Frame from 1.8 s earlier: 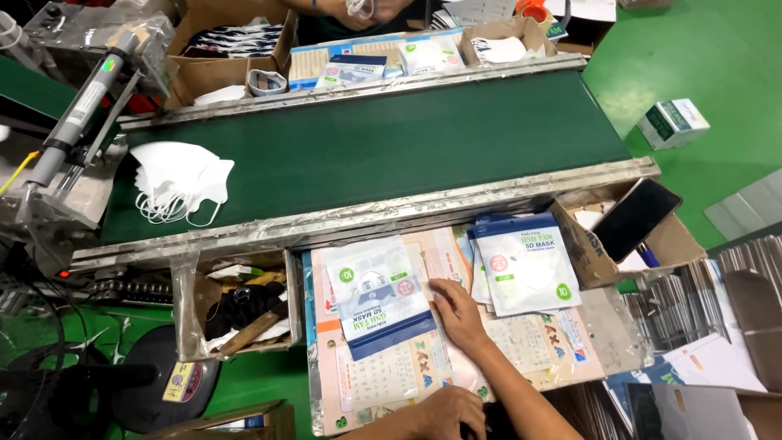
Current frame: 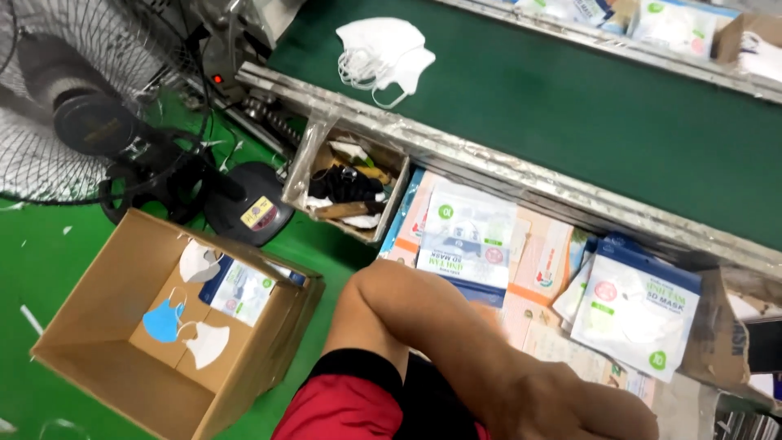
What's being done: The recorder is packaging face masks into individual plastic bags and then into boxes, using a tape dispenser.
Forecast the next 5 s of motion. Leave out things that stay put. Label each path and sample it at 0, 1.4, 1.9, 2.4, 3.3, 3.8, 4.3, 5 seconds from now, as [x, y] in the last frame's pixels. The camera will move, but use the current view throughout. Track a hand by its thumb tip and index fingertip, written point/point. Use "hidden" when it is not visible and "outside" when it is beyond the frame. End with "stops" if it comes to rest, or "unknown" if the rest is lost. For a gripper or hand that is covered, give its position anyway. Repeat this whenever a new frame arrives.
stack of white face masks: [385, 51] [611, 229] [625, 355] [614, 352] [517, 366] hidden hidden [655, 404]
blue-topped plastic mask bag: [468, 241] [468, 241] [468, 241] [468, 241] [468, 241] [468, 241] [476, 256] [658, 326]
left hand: outside [564, 260]/[575, 217] [568, 337]/[579, 315] [553, 350]/[568, 338] [465, 306]/[475, 306] [435, 293]/[456, 277] [435, 281]/[449, 270] [591, 330]/[591, 328]
right hand: [478, 321]/[484, 302] [575, 303]/[595, 279] [590, 359]/[595, 343] [606, 369]/[598, 352] [487, 386]/[492, 346] unknown

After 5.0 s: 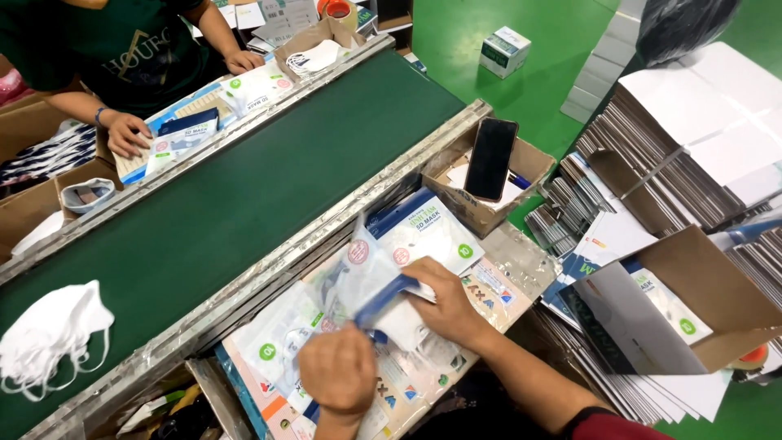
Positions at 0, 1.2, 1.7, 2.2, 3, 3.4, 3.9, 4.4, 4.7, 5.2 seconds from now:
blue-topped plastic mask bag: [364, 279] [348, 315] [384, 293] [412, 373] [429, 323] [410, 222] [408, 235] stops
left hand: [352, 323]/[347, 325] [193, 229]/[187, 253] unknown
right hand: [401, 299]/[391, 275] [398, 350]/[389, 327] [425, 315]/[413, 304] [452, 341]/[453, 312] [463, 311]/[458, 282] [438, 212]/[441, 179] [351, 325]/[343, 320] [358, 321]/[358, 315] [357, 321]/[354, 309] [360, 316]/[362, 302]

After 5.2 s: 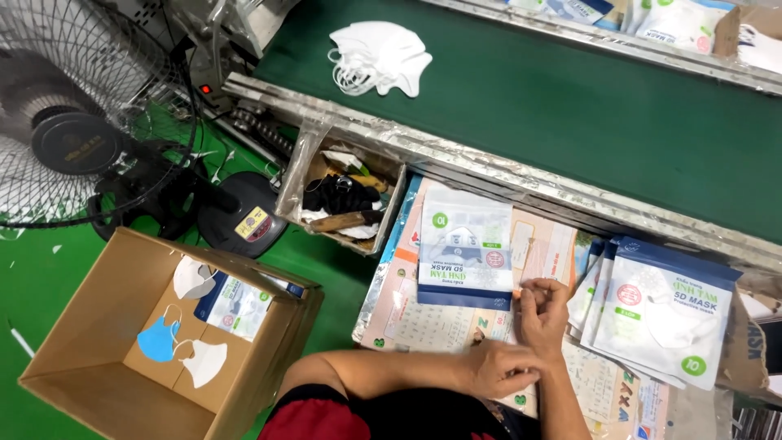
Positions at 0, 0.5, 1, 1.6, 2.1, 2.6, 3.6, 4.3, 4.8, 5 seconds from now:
stack of white face masks: [381, 55] [441, 68] [580, 230] [599, 352] [558, 342] [582, 352] [613, 387] [581, 300] hidden hidden
blue-topped plastic mask bag: [466, 246] [466, 246] [466, 246] [466, 246] [466, 246] [465, 254] [619, 302] [584, 276] [552, 379] [554, 374]
left hand: [534, 373]/[545, 365] [440, 104]/[450, 47] [540, 237]/[561, 216] [555, 346]/[575, 323] [538, 350]/[550, 321] [456, 309]/[457, 305] [540, 354]/[528, 342] [575, 339]/[578, 319] [548, 393]/[547, 351] [532, 358]/[534, 344]
right hand: [525, 292]/[537, 286] [524, 291]/[530, 282] [581, 290]/[584, 257] [579, 365]/[631, 331] [553, 358]/[570, 329] [598, 357]/[595, 334] [635, 350]/[650, 339] [569, 360]/[576, 336] [560, 401]/[556, 385] [599, 398]/[634, 394]

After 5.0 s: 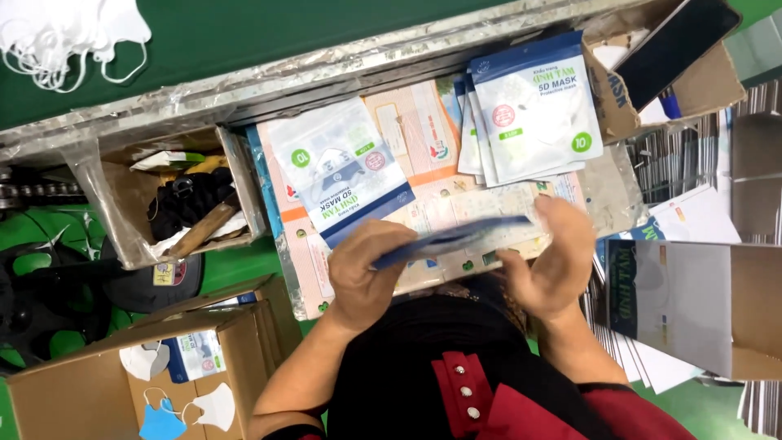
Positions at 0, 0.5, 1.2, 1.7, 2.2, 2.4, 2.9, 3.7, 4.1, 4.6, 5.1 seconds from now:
blue-topped plastic mask bag: [450, 244] [525, 245] [516, 163] [577, 251] [726, 316] [700, 324] [712, 304] hidden hidden hidden hidden
stack of filled mask bags: [528, 112] [528, 112] [579, 126] [754, 218] outside [757, 322] outside hidden hidden hidden hidden
small printed cardboard box: [696, 306] [696, 306] [696, 306] [696, 306] [696, 306] [696, 306] outside outside [781, 291] outside outside
orange tape dispenser: hidden hidden hidden hidden outside outside outside outside outside outside [747, 337]
left hand: [418, 248]/[410, 236] [494, 232]/[493, 230] [504, 166]/[472, 97] [564, 258]/[556, 157] [593, 272]/[635, 208] [594, 273]/[638, 223] [663, 288]/[702, 247] [702, 281]/[701, 277] [676, 281]/[677, 265] [690, 272]/[736, 254] [680, 286]/[720, 278]
right hand: [492, 246]/[518, 225] [595, 214]/[588, 212] [555, 178]/[577, 130] [628, 255]/[662, 236] [751, 330]/[754, 306] [698, 330]/[709, 320] outside [696, 287]/[781, 286] [737, 343]/outside [672, 322]/[720, 320] [688, 331]/[710, 345]

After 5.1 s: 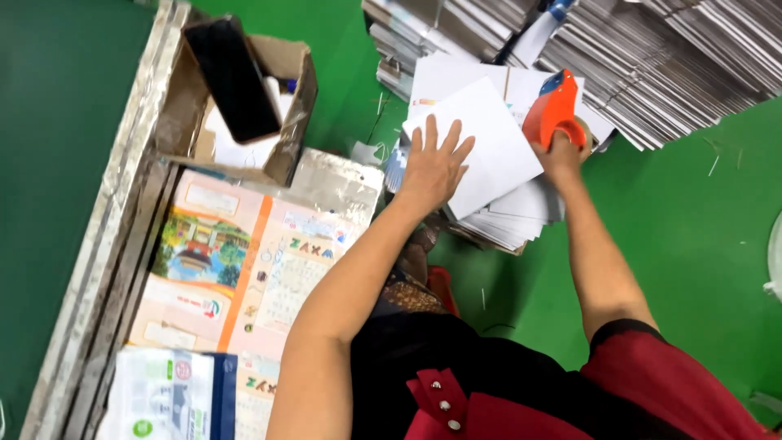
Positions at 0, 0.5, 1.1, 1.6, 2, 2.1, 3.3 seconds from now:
small printed cardboard box: [470, 149] [458, 152] [430, 168] [430, 168] [430, 168] [430, 168] [484, 154]
orange tape dispenser: [556, 116] [526, 121] [491, 158] [484, 153] [475, 176] [477, 175] [536, 250]
left hand: [466, 168]/[473, 135] [460, 153]/[477, 131] [465, 73]/[469, 96] [464, 71]/[469, 91] [437, 60]/[435, 66] [437, 71]/[430, 77] [531, 204]/[513, 153]
right hand: [541, 141]/[561, 131] [564, 163]/[555, 122] [531, 184]/[520, 150] [528, 181]/[519, 145] [515, 185]/[512, 175] [511, 175]/[508, 172] [537, 260]/[554, 253]

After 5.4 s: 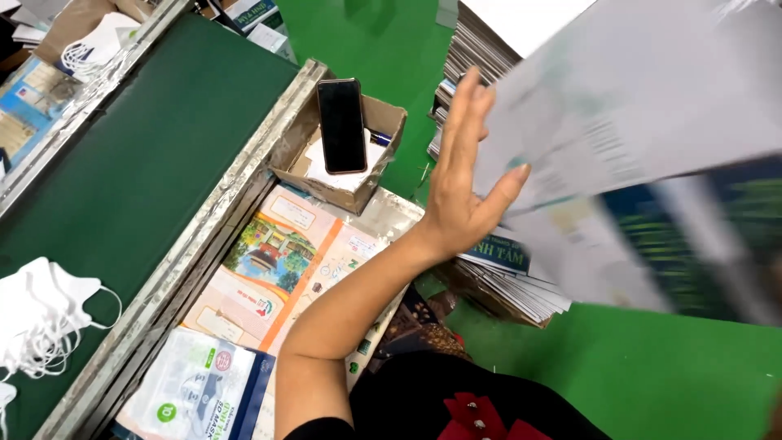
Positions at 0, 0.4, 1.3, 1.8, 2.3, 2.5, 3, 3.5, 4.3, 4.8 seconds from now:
small printed cardboard box: [635, 159] [516, 206] [549, 214] [531, 197] [536, 213] [535, 206] [524, 217] [532, 212] [533, 230] [506, 250]
orange tape dispenser: hidden [582, 254] [582, 254] [582, 254] [582, 254] [582, 254] [582, 254] [582, 254] [677, 221] [561, 233]
left hand: [521, 169]/[483, 95] [515, 177]/[460, 119] [509, 189]/[503, 162] [520, 219]/[525, 177] [526, 249]/[547, 216] [535, 236]/[543, 216] [505, 231]/[472, 178] [516, 182]/[507, 149] [520, 196]/[510, 179] [497, 148]/[502, 168]
right hand: [673, 235]/[671, 224] [558, 263]/[557, 254] [618, 180]/[618, 176] [578, 165]/[575, 161] [574, 173]/[570, 165] [600, 161]/[603, 150] [559, 201]/[584, 186] [584, 235]/[594, 237] [720, 267]/[699, 221] [605, 262]/[584, 246]

